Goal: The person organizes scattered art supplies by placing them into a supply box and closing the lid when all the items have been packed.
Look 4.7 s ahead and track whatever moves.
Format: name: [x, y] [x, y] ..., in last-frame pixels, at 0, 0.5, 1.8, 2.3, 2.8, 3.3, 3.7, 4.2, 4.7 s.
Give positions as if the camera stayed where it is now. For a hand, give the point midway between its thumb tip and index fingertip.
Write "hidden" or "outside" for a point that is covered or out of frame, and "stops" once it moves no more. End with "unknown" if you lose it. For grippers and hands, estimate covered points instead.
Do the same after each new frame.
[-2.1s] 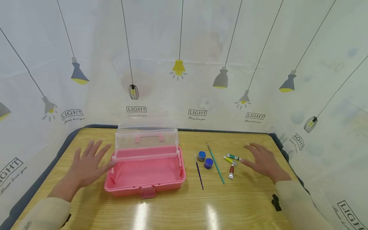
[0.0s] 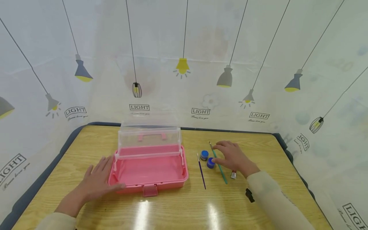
red paint tube: [233, 174] [233, 174] [235, 174] [234, 166] [233, 167] [230, 158] [220, 151] [207, 144] [197, 140]
right hand: [211, 152] [222, 148] [233, 165] [232, 166] [233, 168] [229, 159] [220, 152] [209, 146] [198, 142]

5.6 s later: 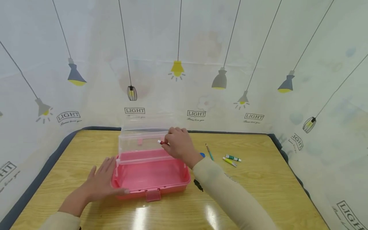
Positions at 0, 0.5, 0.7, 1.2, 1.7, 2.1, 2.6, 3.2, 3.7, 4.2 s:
red paint tube: [163, 142] [149, 147] [145, 148] [141, 151] [139, 152] [139, 151] [143, 152] stops
right hand: [166, 145] [154, 148] [150, 149] [146, 151] [144, 152] [145, 149] [157, 144] [181, 138] [202, 138] [221, 144]

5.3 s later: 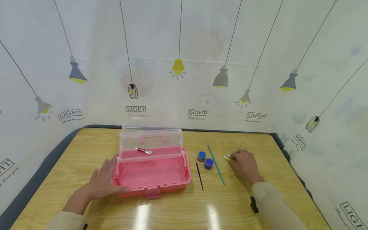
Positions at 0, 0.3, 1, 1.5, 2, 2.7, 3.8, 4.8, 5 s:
yellow paint tube: [228, 159] [227, 159] [227, 160] [225, 155] [216, 144] [196, 138] [163, 144] [154, 148] [154, 148]
right hand: [228, 158] [228, 159] [228, 159] [225, 154] [217, 144] [198, 139] [167, 144] [159, 147] [159, 147]

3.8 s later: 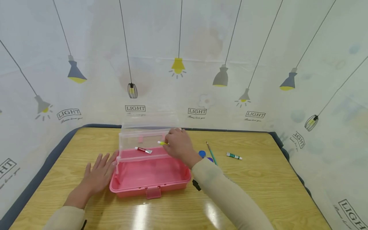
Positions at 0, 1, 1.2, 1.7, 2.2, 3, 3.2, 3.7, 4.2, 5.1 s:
yellow paint tube: [163, 144] [154, 147] stops
right hand: [167, 144] [159, 147] [159, 146] [162, 141] [180, 135] [223, 144] [230, 147] [233, 153] stops

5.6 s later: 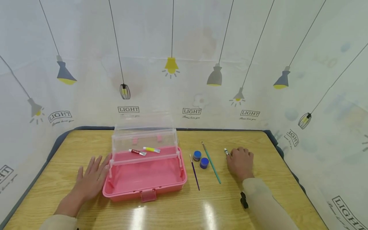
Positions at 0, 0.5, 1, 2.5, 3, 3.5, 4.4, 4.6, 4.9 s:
green paint tube: [227, 153] [226, 153] [226, 152] [200, 139] [189, 135] [180, 134] [160, 143] [160, 144] [159, 146]
right hand: [228, 153] [227, 153] [226, 152] [202, 140] [191, 136] [184, 136] [166, 143] stops

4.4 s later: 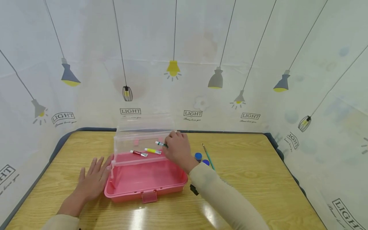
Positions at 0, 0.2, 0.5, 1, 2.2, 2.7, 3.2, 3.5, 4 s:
right hand: [167, 145] [166, 146] [166, 147] [166, 147] [195, 137] [211, 141] [212, 152] [212, 155] [211, 157]

